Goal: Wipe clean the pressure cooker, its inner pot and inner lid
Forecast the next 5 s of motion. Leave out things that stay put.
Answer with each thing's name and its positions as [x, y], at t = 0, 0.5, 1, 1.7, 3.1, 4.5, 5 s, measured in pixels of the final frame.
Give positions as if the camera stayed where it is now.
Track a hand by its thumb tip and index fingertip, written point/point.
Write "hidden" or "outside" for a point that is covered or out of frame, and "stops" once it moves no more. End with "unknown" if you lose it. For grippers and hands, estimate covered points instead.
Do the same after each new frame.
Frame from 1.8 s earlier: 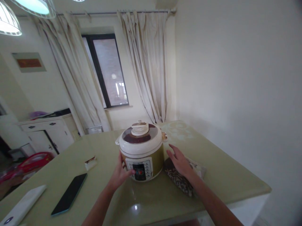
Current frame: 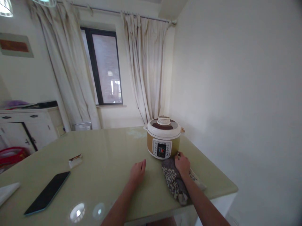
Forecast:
white and gold pressure cooker: [164, 139] [164, 139] [164, 139] [164, 139] [153, 139] [129, 153] [129, 153]
left hand: [145, 160]/[145, 170] [142, 157]/[143, 167] [141, 157]/[143, 164] [142, 159]/[143, 164] [146, 149]/[136, 134] [111, 157]/[115, 151] [110, 157]/[114, 152]
right hand: [177, 155]/[178, 153] [177, 155]/[178, 151] [178, 155]/[180, 151] [177, 154]/[180, 151] [172, 132]/[168, 135] [121, 126]/[129, 124] [121, 128]/[128, 126]

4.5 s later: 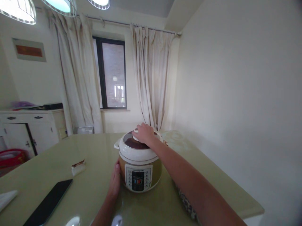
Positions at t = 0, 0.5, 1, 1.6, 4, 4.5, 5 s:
gray patterned cloth: [187, 203] [187, 203] [187, 203] [187, 203] [188, 193] [128, 146] [122, 154]
left hand: [118, 164]/[121, 157] [118, 164]/[121, 158] [118, 164]/[121, 158] [119, 162]/[123, 157] [120, 165]/[121, 155] [120, 171]/[118, 161] [111, 170]/[114, 160]
right hand: [131, 131]/[138, 129] [131, 133]/[138, 131] [131, 133]/[138, 131] [132, 132]/[139, 129] [187, 188]/[183, 176] [122, 161]/[125, 145] [123, 164]/[122, 149]

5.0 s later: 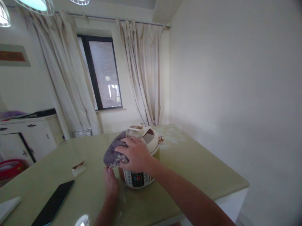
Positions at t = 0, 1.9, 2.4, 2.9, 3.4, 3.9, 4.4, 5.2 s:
gray patterned cloth: [118, 151] [133, 139] [133, 143] [132, 149] [156, 135] [153, 141] [153, 136] [135, 161]
left hand: [109, 167]/[112, 158] [145, 131]/[146, 130] [145, 130]/[145, 127] [144, 127]/[145, 126] [125, 137]/[129, 131] [128, 136]/[132, 134] [124, 139]/[132, 137] [138, 124]/[142, 125]
right hand: [118, 160]/[117, 147] [102, 153]/[103, 143] unknown

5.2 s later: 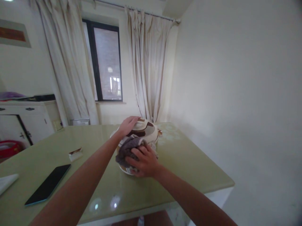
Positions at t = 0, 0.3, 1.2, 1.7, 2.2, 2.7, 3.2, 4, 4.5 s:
gray patterned cloth: [131, 151] [136, 151] [151, 161] [154, 162] [155, 127] [159, 138] [152, 126] [134, 138] [137, 140]
left hand: [137, 117]/[141, 119] [137, 119]/[141, 119] [138, 120]/[141, 119] [138, 120]/[141, 119] [137, 120]/[140, 119] [137, 119]/[140, 119] [135, 117]/[140, 119] [126, 115]/[131, 115] [145, 132]/[140, 120]
right hand: [130, 169]/[127, 159] [138, 167]/[136, 157] [150, 163]/[155, 154] [158, 158]/[161, 149] [154, 122]/[154, 122] [159, 136]/[160, 130] [149, 122]/[150, 120] [126, 133]/[128, 123] [135, 109]/[137, 113]

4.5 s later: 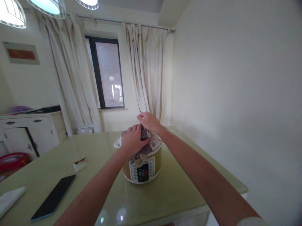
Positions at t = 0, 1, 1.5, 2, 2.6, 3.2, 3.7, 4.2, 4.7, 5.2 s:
gray patterned cloth: [141, 146] [127, 137] [123, 135] [125, 137] [129, 139] [143, 167] [144, 162] [127, 133] [143, 149] [159, 172]
left hand: [148, 138]/[142, 125] [133, 137]/[134, 134] [131, 130]/[129, 129] unknown
right hand: [137, 115]/[139, 118] [129, 121]/[134, 125] [128, 121]/[134, 129] [128, 122]/[135, 128] [130, 119]/[134, 127] [131, 122]/[131, 127] [132, 121]/[131, 126] [134, 120]/[132, 123] [133, 122]/[133, 126] [134, 125]/[134, 126]

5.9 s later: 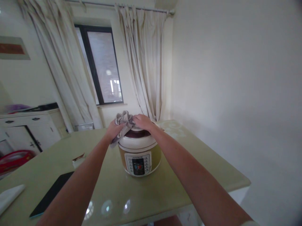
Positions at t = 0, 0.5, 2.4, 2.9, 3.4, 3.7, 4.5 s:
gray patterned cloth: [122, 125] [113, 137] [150, 158] [133, 171] [156, 169] [144, 161] [116, 160]
left hand: [127, 122]/[125, 121] [117, 136]/[116, 135] [159, 163]/[161, 165] [132, 170]/[143, 179] [164, 172]/[165, 166] [141, 165]/[149, 164] [120, 156]/[120, 154]

